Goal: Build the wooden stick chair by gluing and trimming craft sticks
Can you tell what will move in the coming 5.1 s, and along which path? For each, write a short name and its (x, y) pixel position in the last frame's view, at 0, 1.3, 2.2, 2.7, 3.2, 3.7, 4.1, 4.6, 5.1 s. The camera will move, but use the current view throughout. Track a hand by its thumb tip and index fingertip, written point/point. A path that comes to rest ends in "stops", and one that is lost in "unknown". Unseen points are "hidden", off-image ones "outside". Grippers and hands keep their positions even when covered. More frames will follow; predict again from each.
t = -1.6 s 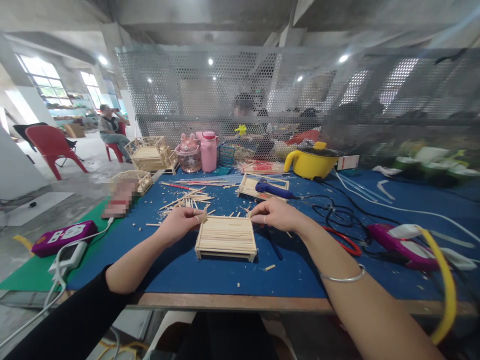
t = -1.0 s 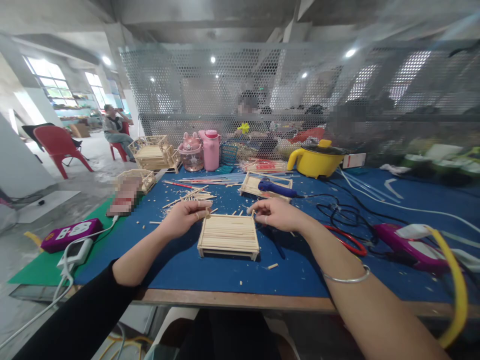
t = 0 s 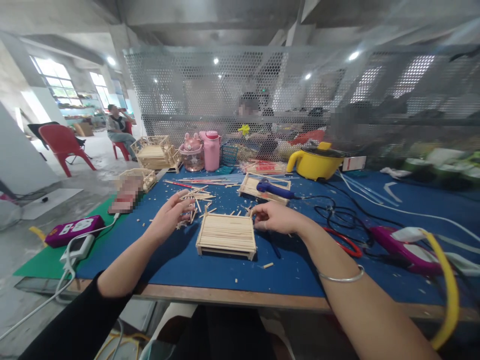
left hand: (194, 205)/(192, 193) (205, 242)/(202, 230) (209, 212)/(211, 210) (214, 210)/(220, 207) (213, 209)/(217, 212) (213, 209)/(219, 207) (213, 213)/(217, 207) (205, 208)/(204, 208) (187, 195)/(191, 193)
right hand: (256, 227)/(248, 222) (249, 213)/(250, 214) (251, 217)/(244, 213) (223, 198)/(218, 196) (217, 200)/(217, 202) (222, 190)/(220, 186) (270, 188)/(267, 180) (261, 201)/(253, 197) (256, 198)/(254, 199)

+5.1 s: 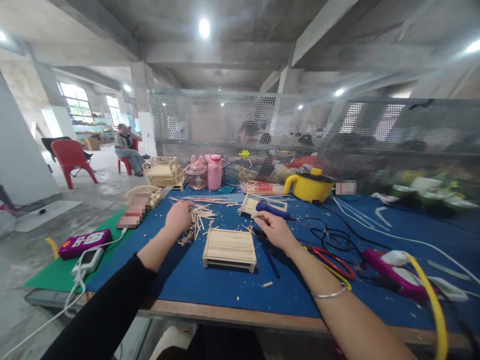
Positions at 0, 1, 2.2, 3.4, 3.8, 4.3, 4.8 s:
long wooden stick: hidden (236, 217) (230, 222) stops
left hand: (192, 213)/(195, 211) (211, 217)/(223, 214) (206, 216)/(207, 211) (205, 220)/(210, 218) stops

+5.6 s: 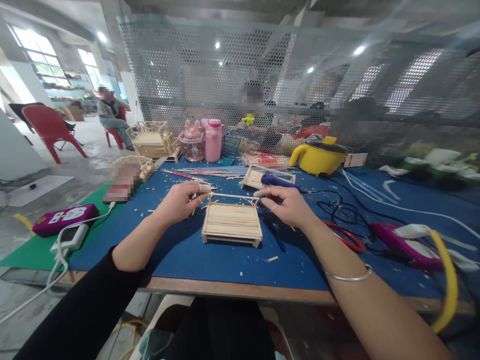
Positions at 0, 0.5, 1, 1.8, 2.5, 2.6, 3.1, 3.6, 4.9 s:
long wooden stick: (233, 196) (232, 196) (232, 196) (203, 170) (232, 164) (234, 167) (219, 168) (250, 199) (234, 195)
blue-handled cutting pliers: (275, 231) (275, 231) (275, 231) (275, 231) (275, 231) (275, 218) (304, 191) (282, 220) (284, 238)
left hand: (207, 195)/(212, 192) (206, 196)/(211, 192) (205, 196)/(211, 193) (196, 174)/(177, 150) (230, 173)/(233, 183) (231, 181)/(235, 190) (222, 179)/(227, 185) (226, 201)/(238, 195) (214, 196)/(215, 186)
right hand: (262, 199)/(255, 197) (259, 200)/(255, 199) (259, 200)/(255, 197) (222, 188)/(220, 192) (274, 230)/(283, 233) (276, 229)/(281, 232) (335, 203)/(335, 210) (278, 228)/(284, 211) (265, 197)/(259, 196)

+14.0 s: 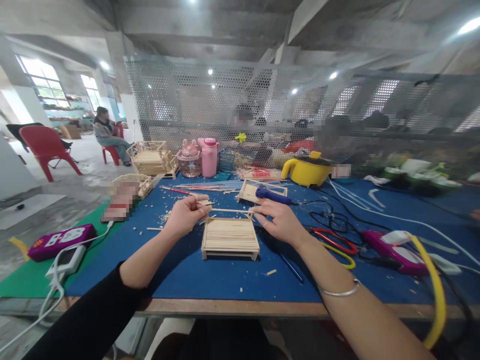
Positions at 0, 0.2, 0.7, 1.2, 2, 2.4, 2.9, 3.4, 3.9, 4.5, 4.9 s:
long wooden stick: (230, 211) (230, 211) (230, 211) (229, 210) (253, 207) (253, 204) (213, 167) (212, 169) (215, 170) (219, 175) (224, 176)
blue-handled cutting pliers: (282, 254) (282, 254) (282, 254) (282, 254) (282, 254) (282, 254) (276, 237) (276, 237) (276, 237) (309, 207) (245, 197)
left hand: (217, 207)/(210, 199) (215, 207)/(210, 200) (215, 207)/(210, 200) (200, 192)/(200, 193) (250, 211)/(243, 217) (238, 207)/(233, 215) (204, 178)/(206, 191) (209, 177)/(213, 189) (212, 178)/(216, 189) (216, 182)/(220, 192) (221, 186)/(223, 196)
right hand: (256, 214)/(250, 212) (256, 213)/(250, 212) (255, 214)/(250, 213) (254, 213)/(249, 213) (257, 213)/(252, 209) (268, 210)/(264, 194) (274, 250)/(285, 242) (274, 248)/(286, 244) (282, 254)/(288, 244) (318, 199)/(296, 200) (266, 226)/(242, 190)

